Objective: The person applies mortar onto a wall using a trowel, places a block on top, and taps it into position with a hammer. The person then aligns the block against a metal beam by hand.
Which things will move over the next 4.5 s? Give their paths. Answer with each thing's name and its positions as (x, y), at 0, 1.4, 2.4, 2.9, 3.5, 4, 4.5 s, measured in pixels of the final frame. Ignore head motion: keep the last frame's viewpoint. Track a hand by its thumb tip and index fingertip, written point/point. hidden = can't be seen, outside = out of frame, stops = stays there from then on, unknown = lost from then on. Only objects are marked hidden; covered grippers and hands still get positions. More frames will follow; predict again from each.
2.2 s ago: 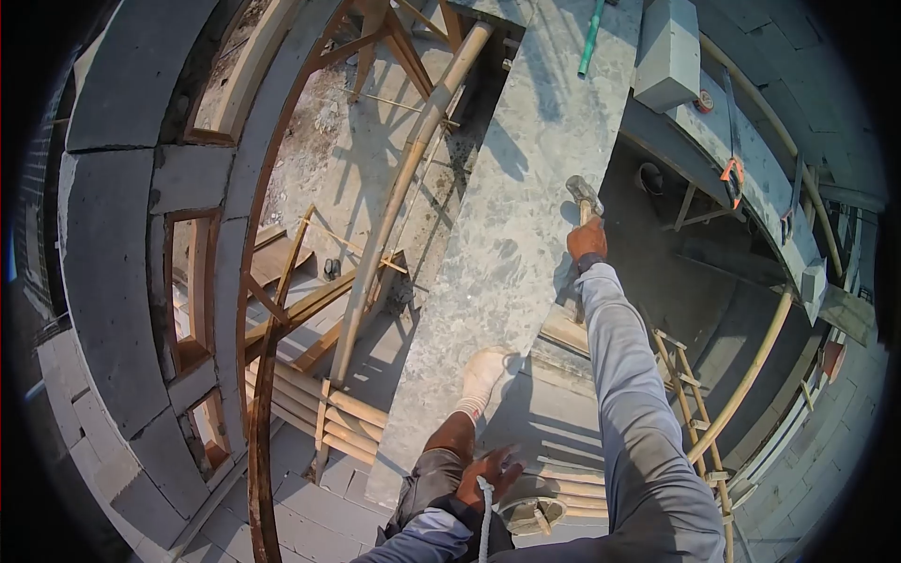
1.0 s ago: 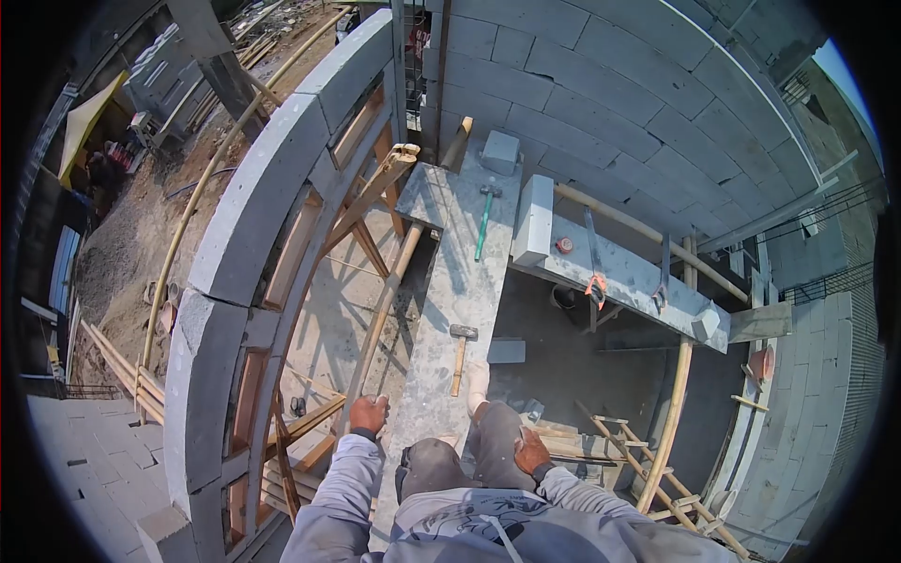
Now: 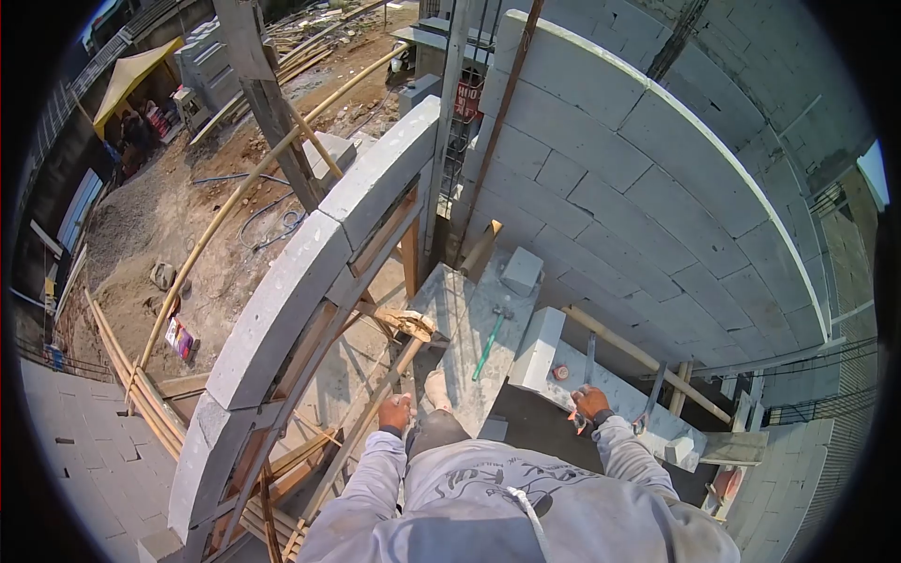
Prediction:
left hand: (407, 393)/(407, 398) (410, 207)/(408, 216) (425, 116)/(419, 120) (439, 99)/(438, 104) (452, 119)/(451, 128) (461, 125)/(460, 132) (409, 159)/(410, 167)
right hand: (569, 395)/(575, 392) (454, 126)/(456, 128) (463, 87)/(462, 89) (437, 79)/(437, 86) (457, 114)/(453, 119) (460, 109)/(461, 112) (462, 88)/(463, 92)

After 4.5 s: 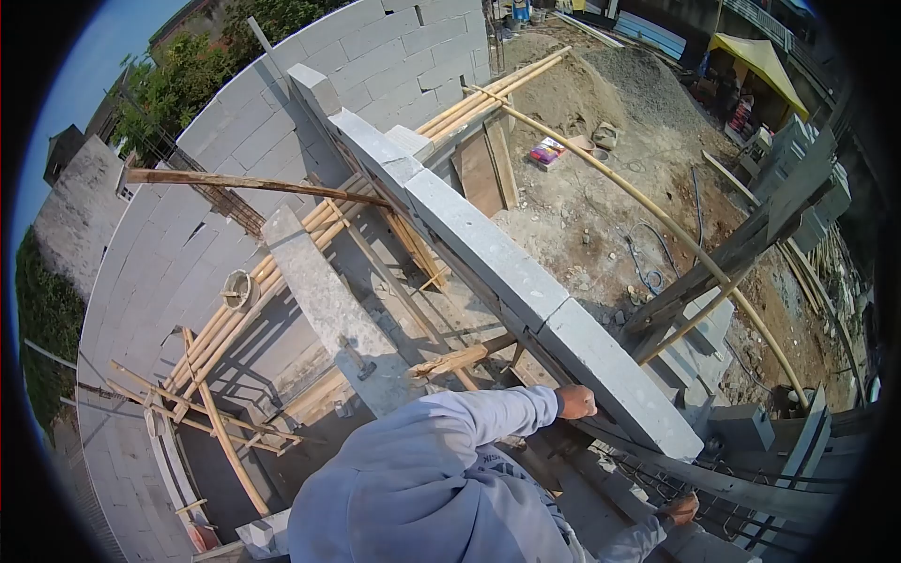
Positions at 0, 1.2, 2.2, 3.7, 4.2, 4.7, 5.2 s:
left hand: (595, 412)/(589, 412) (550, 427)/(548, 422) (550, 407)/(549, 402) (650, 474)/(660, 454) (686, 461)/(680, 461) (706, 442)/(697, 439) (720, 453)/(713, 449)
right hand: (696, 491)/(692, 490) (679, 490)/(676, 488) (711, 501)/(702, 503) (685, 480)/(682, 481) (685, 469)/(681, 476) (699, 500)/(695, 497) (735, 475)/(735, 469)

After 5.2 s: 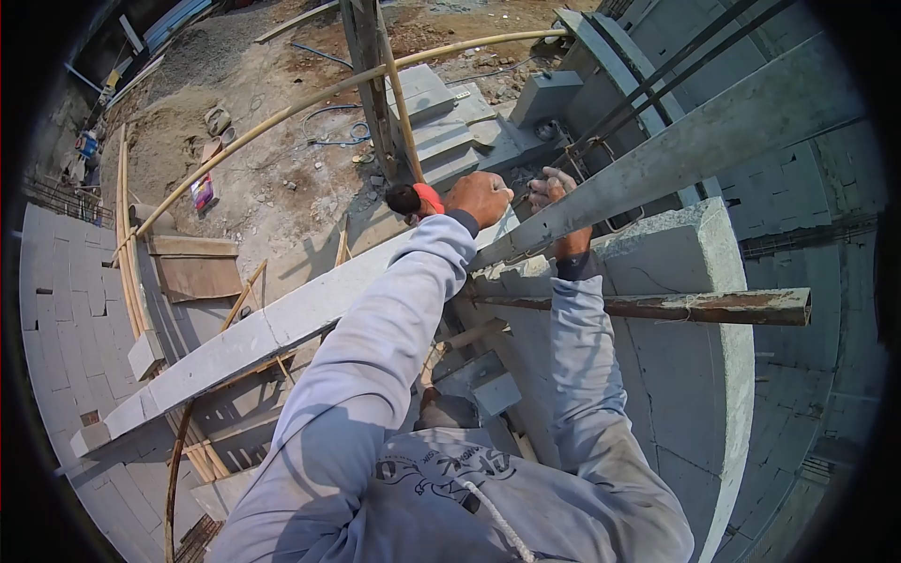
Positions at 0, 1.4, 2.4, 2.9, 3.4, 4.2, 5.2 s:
left hand: (507, 194)/(498, 199) (474, 304)/(471, 293) (474, 254)/(465, 248) (486, 213)/(476, 209) (493, 214)/(487, 214) (519, 253)/(520, 250) (506, 280)/(504, 266)
right hand: (551, 185)/(545, 177) (505, 288)/(506, 282) (513, 257)/(539, 248) (511, 254)/(540, 241) stops

